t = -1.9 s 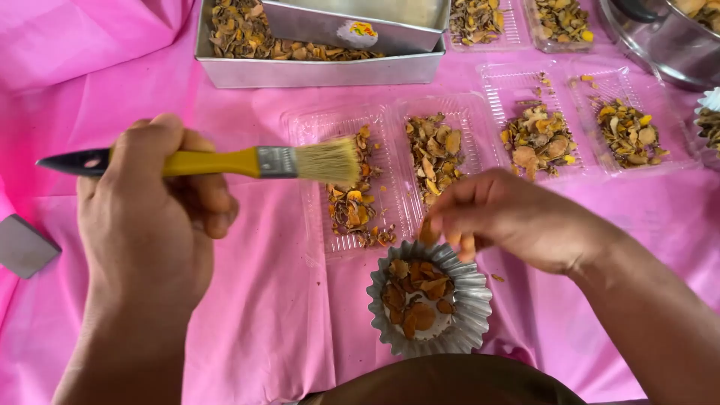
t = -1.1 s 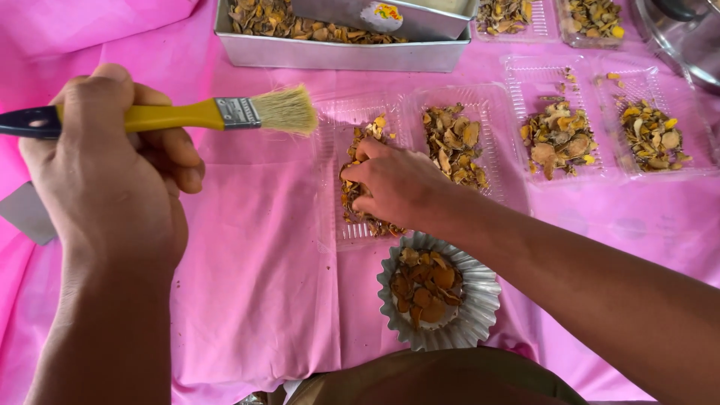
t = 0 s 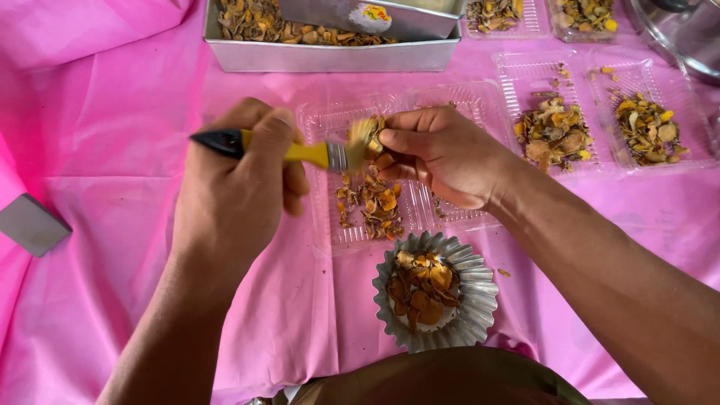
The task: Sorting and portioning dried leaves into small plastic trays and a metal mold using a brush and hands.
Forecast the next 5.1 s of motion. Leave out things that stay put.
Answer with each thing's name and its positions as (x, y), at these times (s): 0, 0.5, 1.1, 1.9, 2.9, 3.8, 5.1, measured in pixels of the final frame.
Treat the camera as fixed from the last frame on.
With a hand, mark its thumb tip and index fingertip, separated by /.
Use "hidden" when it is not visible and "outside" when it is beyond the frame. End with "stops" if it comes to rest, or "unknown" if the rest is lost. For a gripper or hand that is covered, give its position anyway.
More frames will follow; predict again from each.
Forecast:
yellow-handled paintbrush: (292, 151) (249, 145) (266, 165) (277, 177) (272, 138) (300, 158) (293, 131)
clear plastic clamshell tray: (405, 166) (405, 166) (405, 166) (405, 166) (405, 166) (403, 166) (401, 138)
bunch of dried brown slices: (374, 137) (418, 242) (367, 196) (351, 185) (391, 150) (371, 204) (343, 181)
left hand: (283, 119)/(299, 154) (228, 115)/(251, 143) (252, 138)/(265, 169) (270, 159)/(282, 181) (250, 99)/(271, 131) (321, 202)/(323, 174) (314, 167)/(312, 142)
right hand: (384, 137)/(364, 142) (421, 253)/(410, 240) (362, 184)/(336, 113) (354, 182)/(360, 201) (393, 162)/(371, 140) (454, 201)/(455, 173) (360, 186)/(357, 195)

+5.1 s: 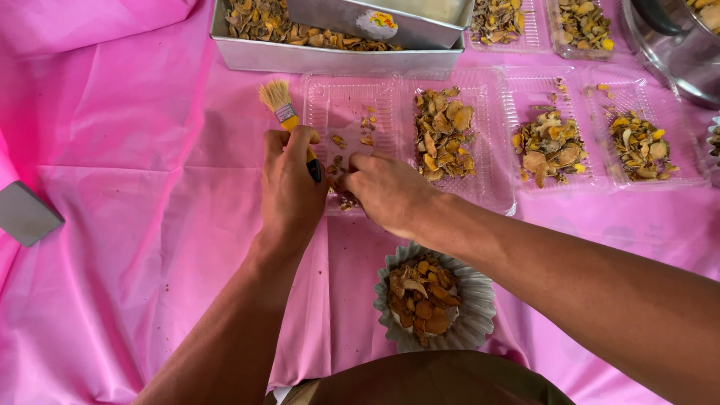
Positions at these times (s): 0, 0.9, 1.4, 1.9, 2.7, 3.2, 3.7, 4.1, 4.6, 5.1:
yellow-handled paintbrush: (296, 132) (281, 170) (290, 171) (263, 160) (297, 160) (301, 176) stops
bunch of dried brown slices: (343, 183) (377, 140) (378, 145) (428, 250) (422, 297) stops
left hand: (315, 168)/(315, 144) (259, 156)/(296, 160) (266, 148)/(296, 186) (242, 150)/(277, 157) (299, 167)/(308, 166) (303, 180)/(305, 169) (308, 183)/(309, 174) stops
right hand: (360, 189)/(356, 198) (375, 135)/(370, 129) (382, 147)/(376, 142) (437, 258)/(429, 268) (372, 155)/(349, 109) (366, 192)/(328, 166) (366, 197)/(332, 183) (380, 202)/(362, 192) (361, 200)/(360, 206) (395, 211)/(388, 226)

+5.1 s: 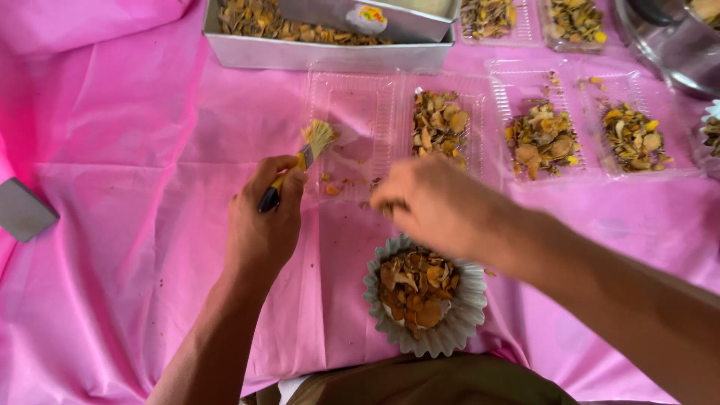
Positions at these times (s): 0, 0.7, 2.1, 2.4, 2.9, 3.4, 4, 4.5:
yellow-handled paintbrush: (296, 168) (291, 167) (257, 199) (254, 201) (257, 197) (263, 198) (271, 199) (286, 190)
clear plastic clamshell tray: (401, 137) (400, 143) (381, 155) (381, 157) (380, 158) (388, 167) (402, 181) (373, 182)
left hand: (299, 172)/(300, 165) (291, 173)/(298, 171) (285, 191)/(285, 173) (287, 192)/(286, 175) (287, 191)/(286, 176) (290, 193)/(288, 178) (295, 193)/(293, 178) (309, 187)/(308, 160)
right hand: (385, 200)/(379, 215) (375, 247)/(403, 260) (392, 199)/(388, 202) (366, 193)/(353, 196) (356, 191)/(325, 194) (358, 205)/(337, 210) (369, 186)/(364, 192) (430, 270)/(433, 279)

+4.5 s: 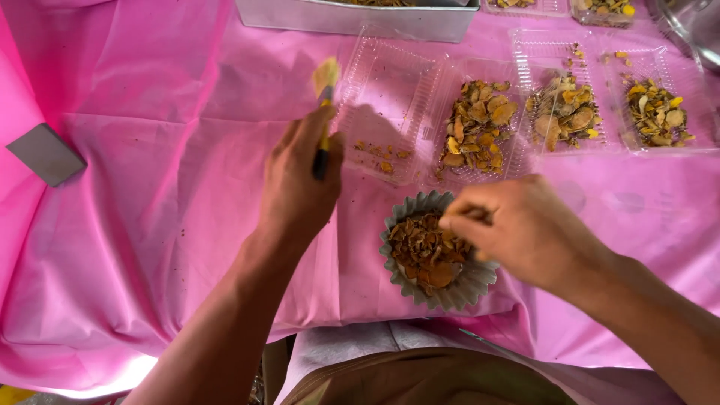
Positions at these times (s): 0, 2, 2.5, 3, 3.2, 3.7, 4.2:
yellow-handled paintbrush: (324, 118) (335, 96) stops
left hand: (335, 137)/(335, 111) (29, 106)/(56, 110) unknown

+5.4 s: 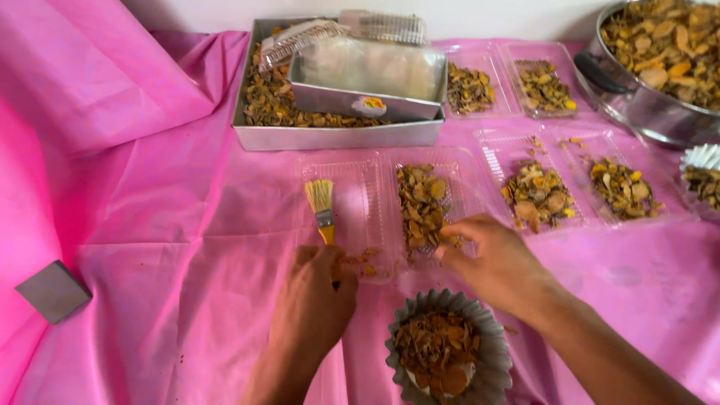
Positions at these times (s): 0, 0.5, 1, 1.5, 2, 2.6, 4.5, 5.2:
fluted metal mold: (449, 350) (450, 348) (399, 267) (364, 214) stops
small clear plastic bag: hidden hidden hidden hidden hidden hidden (528, 146) (432, 235)
bunch of dried brown slices: (436, 350) (436, 350) (395, 269) (368, 216) stops
left hand: (347, 272)/(344, 258) (398, 321)/(372, 338) (350, 273)/(358, 304) (343, 257)/(344, 244) (336, 260)/(334, 249) (337, 268)/(331, 260) (290, 149)/(310, 157) (422, 273)/(427, 297)
right hand: (438, 251)/(440, 234) (491, 339)/(532, 350) (491, 258)/(476, 282) (468, 275)/(462, 256) (425, 255)/(441, 202) (439, 126)/(441, 121) (545, 98)/(530, 69) (412, 243)/(425, 249)

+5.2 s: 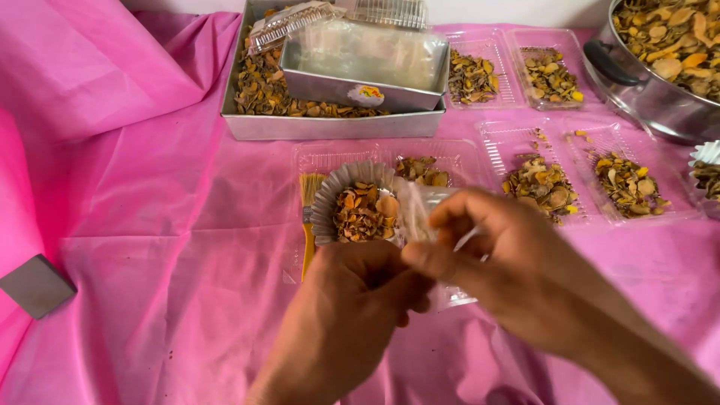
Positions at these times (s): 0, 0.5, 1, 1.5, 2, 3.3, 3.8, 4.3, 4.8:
small clear plastic bag: (433, 236) (427, 247) (418, 277) (418, 328) (417, 326) (416, 327) (416, 324) stops
left hand: (422, 276)/(427, 302) (421, 254)/(387, 281) (429, 290)/(412, 325) (421, 319)/(379, 370) (384, 302)/(391, 356) (387, 306)/(403, 363) (387, 305)/(403, 359) (386, 304)/(393, 358) (386, 302)/(394, 356)
right hand: (412, 244)/(426, 250) (428, 234)/(421, 270) (409, 288)/(414, 313) (412, 344)/(417, 363) (393, 327)/(406, 354) (393, 327)/(408, 353) (393, 320)/(410, 350) stops

